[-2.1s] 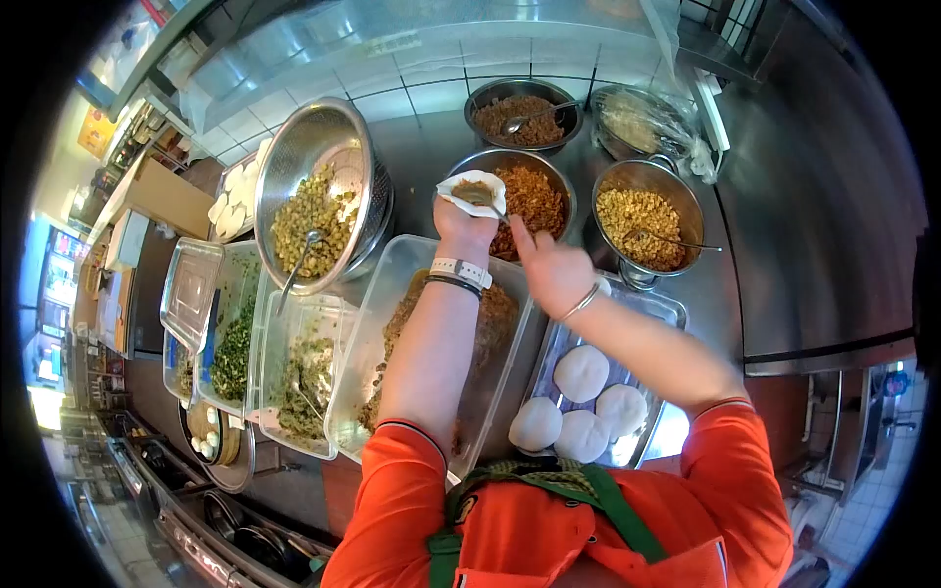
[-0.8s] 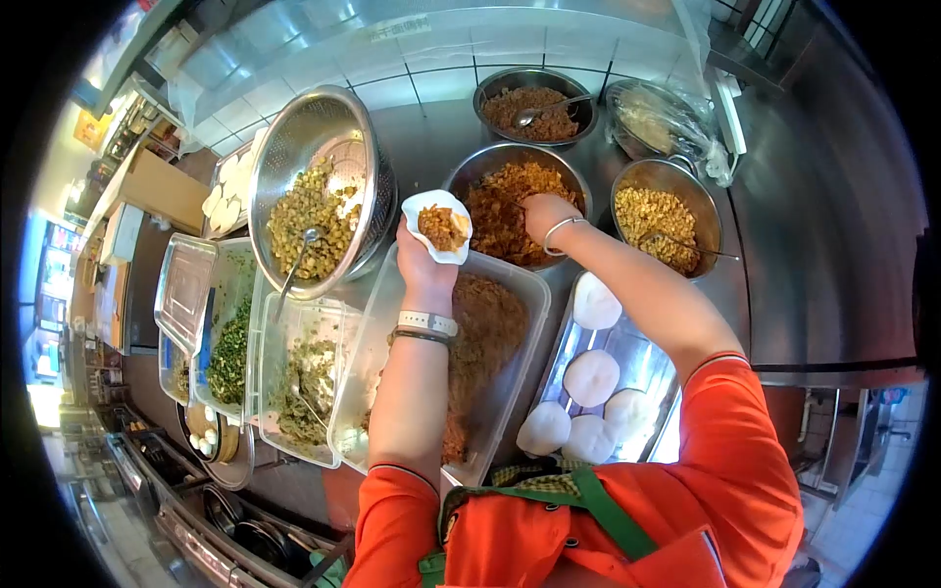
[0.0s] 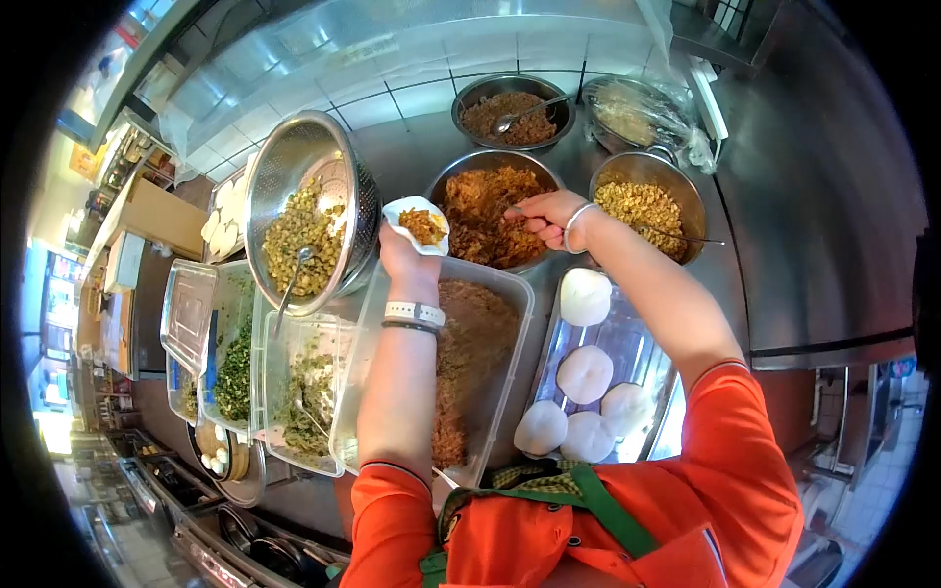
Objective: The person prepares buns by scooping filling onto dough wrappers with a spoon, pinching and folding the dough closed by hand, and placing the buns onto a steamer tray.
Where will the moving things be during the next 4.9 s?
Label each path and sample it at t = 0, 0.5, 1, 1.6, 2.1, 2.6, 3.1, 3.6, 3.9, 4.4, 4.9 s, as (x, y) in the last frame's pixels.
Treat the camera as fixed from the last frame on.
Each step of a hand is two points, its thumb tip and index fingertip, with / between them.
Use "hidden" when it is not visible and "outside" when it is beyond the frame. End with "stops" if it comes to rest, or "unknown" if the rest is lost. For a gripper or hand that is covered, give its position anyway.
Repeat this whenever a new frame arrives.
dough wrapper / bun with orange filling: (418, 225) (472, 199) (463, 207) (426, 210) (431, 216) (463, 206) (433, 221) (445, 281) (449, 331) (472, 384) (486, 411)
metal spoon with orange residue: (498, 220) (494, 205) (495, 192) (532, 183) (528, 237) (493, 188) (530, 214) hidden hidden hidden hidden
left hand: (390, 216)/(409, 197) (438, 188)/(459, 172) (441, 192)/(458, 177) (395, 200)/(414, 182) (399, 205)/(418, 188) (439, 191)/(452, 176) (398, 210)/(420, 190) (389, 275)/(423, 236) (384, 328)/(420, 288) (408, 372)/(449, 338) (430, 391)/(481, 363)
right hand: (520, 211)/(509, 220) (527, 257)/(515, 220) (538, 220)/(524, 202) (552, 205)/(545, 201) (550, 227)/(546, 233) (538, 221)/(524, 199) (548, 226)/(541, 210) (490, 315)/(495, 312) (501, 343)/(502, 333) (530, 390)/(538, 373) (543, 414)/(551, 383)

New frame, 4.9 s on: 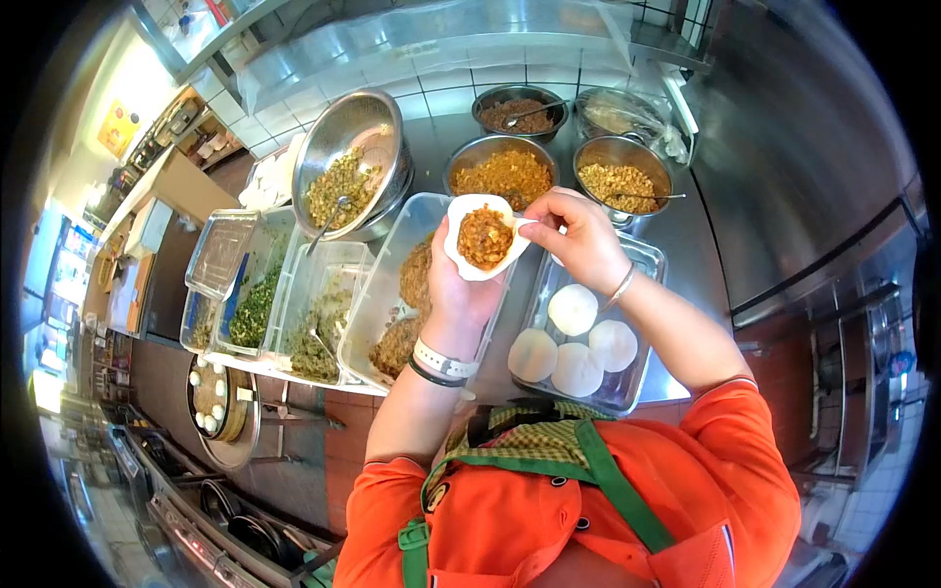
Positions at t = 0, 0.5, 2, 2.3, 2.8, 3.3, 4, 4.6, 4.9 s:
dough wrapper / bun with orange filling: (484, 237) (492, 248) (499, 258) (506, 260) (509, 264) (501, 266) (506, 278) (497, 272) (508, 280)
left hand: (445, 219)/(482, 200) (464, 225)/(498, 218) (469, 237)/(496, 225) (481, 237)/(507, 233) (484, 235)/(511, 235) (470, 240)/(498, 234) (492, 236)/(515, 242) (477, 238)/(500, 241) (488, 244)/(521, 256)
right hand: (524, 234)/(530, 219) (523, 231)/(528, 222) (524, 255)/(532, 242) (522, 248)/(527, 240) (525, 253)/(528, 245) (521, 247)/(530, 237) (521, 272)/(522, 260) (522, 266)/(520, 257) (529, 274)/(526, 266)

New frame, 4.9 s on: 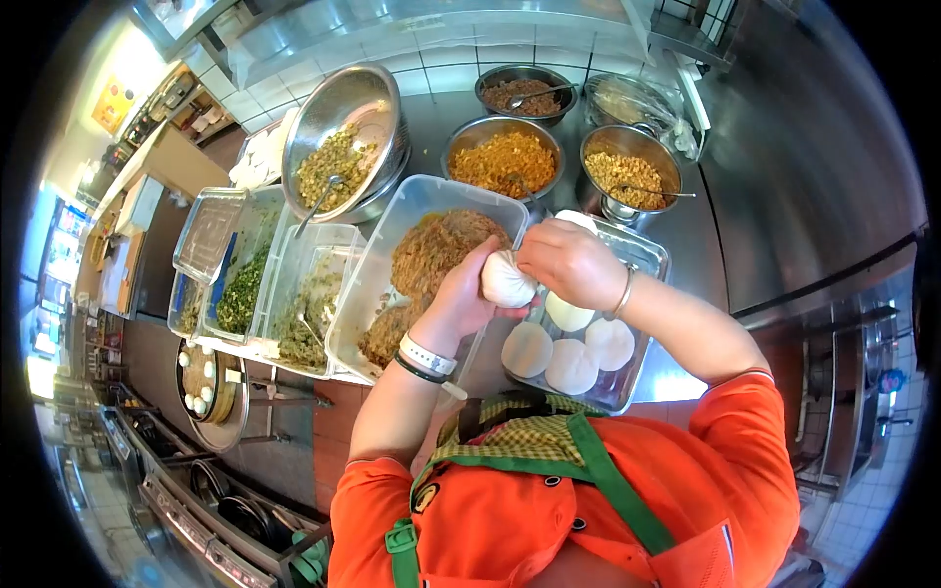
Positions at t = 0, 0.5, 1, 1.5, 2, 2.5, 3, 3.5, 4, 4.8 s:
dough wrapper / bun with orange filling: (507, 279) (467, 232) (467, 210) (477, 164) (488, 148) (424, 177) (206, 416) (179, 458) (172, 382) (164, 385)
metal spoon with orange residue: hidden (522, 177) (519, 180) (535, 154) (525, 154) (528, 177) hidden hidden hidden hidden
left hand: (487, 239)/(523, 253) (447, 219)/(474, 215) (445, 199)/(469, 198) (458, 155)/(477, 155) (468, 143)/(489, 138) (398, 169)/(429, 159) (208, 388)/(214, 359) (192, 486)/(195, 468) (201, 481)/(206, 473) (198, 475)/(200, 469)
right hand: (531, 275)/(528, 267) (539, 204)/(540, 184) (539, 206)/(535, 206) (561, 167)/(547, 169) (559, 177)/(547, 176) (540, 186)/(544, 178) (245, 429)/(200, 365) (191, 464)/(179, 440) (178, 388)/(176, 372) (178, 388)/(176, 376)

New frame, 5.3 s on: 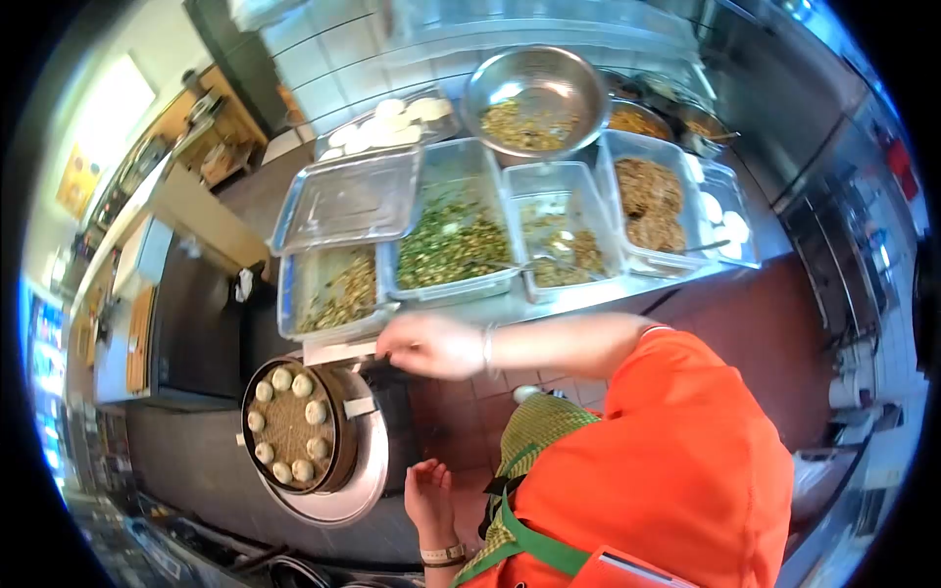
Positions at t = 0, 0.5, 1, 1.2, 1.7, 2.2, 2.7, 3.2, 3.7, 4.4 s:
dough wrapper / bun with yellow filling: (709, 206) (709, 206) (705, 210) (704, 209) (736, 185) (724, 175) (708, 146) (687, 116) (696, 120) (700, 116)
long metal spoon with yellow residue: (712, 137) (712, 137) (712, 137) (712, 137) (712, 137) (704, 134) (699, 138) (718, 115) (709, 124) (713, 128)
left hand: (408, 470)/(424, 467) (535, 334)/(545, 329) (651, 225)/(658, 227) (698, 203)/(703, 204) (725, 171)/(732, 165) (713, 163)/(718, 154) (700, 134)/(705, 131) (681, 104)/(685, 102) (685, 108)/(691, 107) (693, 103)/(698, 103)
right hand: (397, 356)/(387, 351) (722, 181)/(726, 183) (708, 206)/(711, 209) (707, 200)/(708, 200) (754, 154)/(751, 143) (721, 134)/(719, 136) (711, 141)/(708, 145) (734, 120)/(729, 123) (729, 144)/(723, 129) (727, 131)/(726, 137)

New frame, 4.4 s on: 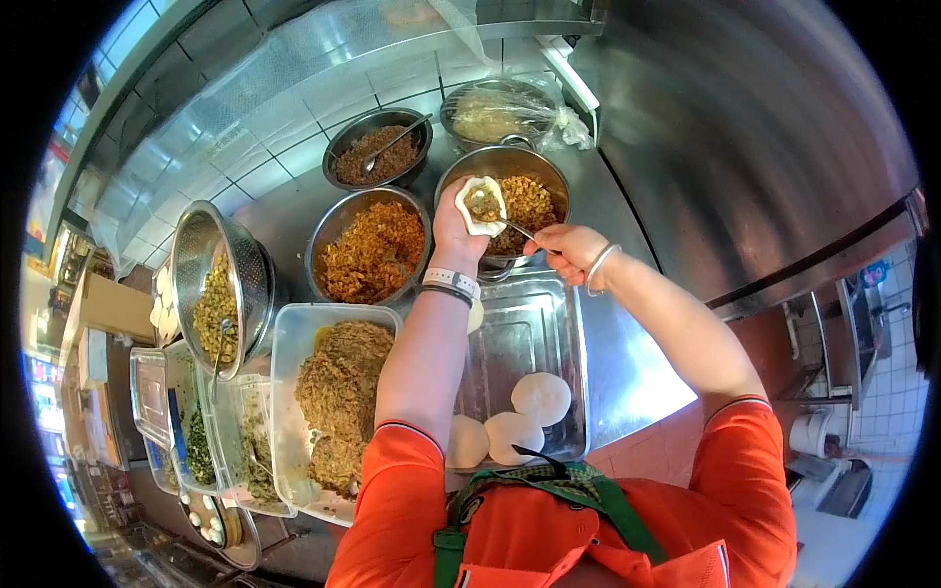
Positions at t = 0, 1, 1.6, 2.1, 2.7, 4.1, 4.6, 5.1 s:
dough wrapper / bun with yellow filling: (481, 206) (431, 211) (478, 188) (479, 192) (459, 196) (486, 293) (509, 329) (532, 354)
long metal spoon with yellow residue: (512, 225) (506, 227) (504, 198) (511, 186) (523, 223) hidden hidden hidden
left hand: (463, 180)/(475, 176) (401, 199)/(420, 185) (440, 183)/(462, 163) (439, 176)/(466, 164) (423, 183)/(444, 166) (427, 271)/(465, 245) (461, 289)/(503, 275) (497, 301)/(524, 293)
right hand: (538, 237)/(531, 255) (514, 226)/(507, 230) (536, 237)/(523, 206) (552, 238)/(536, 202) (548, 232)/(545, 222) (527, 267)/(530, 268) (543, 306)/(543, 293) (567, 335)/(572, 310)

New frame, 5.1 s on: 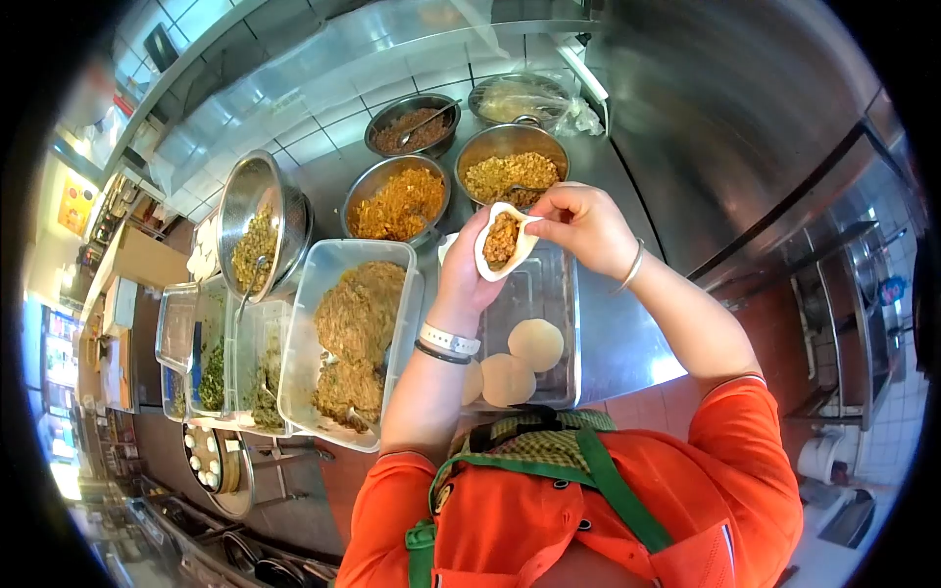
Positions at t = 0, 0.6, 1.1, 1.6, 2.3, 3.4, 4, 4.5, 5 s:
dough wrapper / bun with yellow filling: (503, 241) (511, 259) (497, 253) (512, 259) (515, 265) (503, 274) (491, 273) (511, 286) (493, 268)
left hand: (483, 211)/(506, 207) (498, 221)/(521, 225) (466, 229)/(490, 225) (483, 229)/(506, 231) (513, 249)/(519, 238) (479, 223)/(509, 246) (447, 239)/(492, 244) (479, 236)/(521, 249) (461, 236)/(496, 243)
right hand: (533, 231)/(541, 216) (527, 232)/(534, 225) (517, 255)/(516, 241) (523, 244)/(529, 237) (525, 246)/(536, 238) (515, 261)/(523, 252) (516, 263)/(520, 253) (529, 270)/(527, 261) (533, 192)/(539, 186)

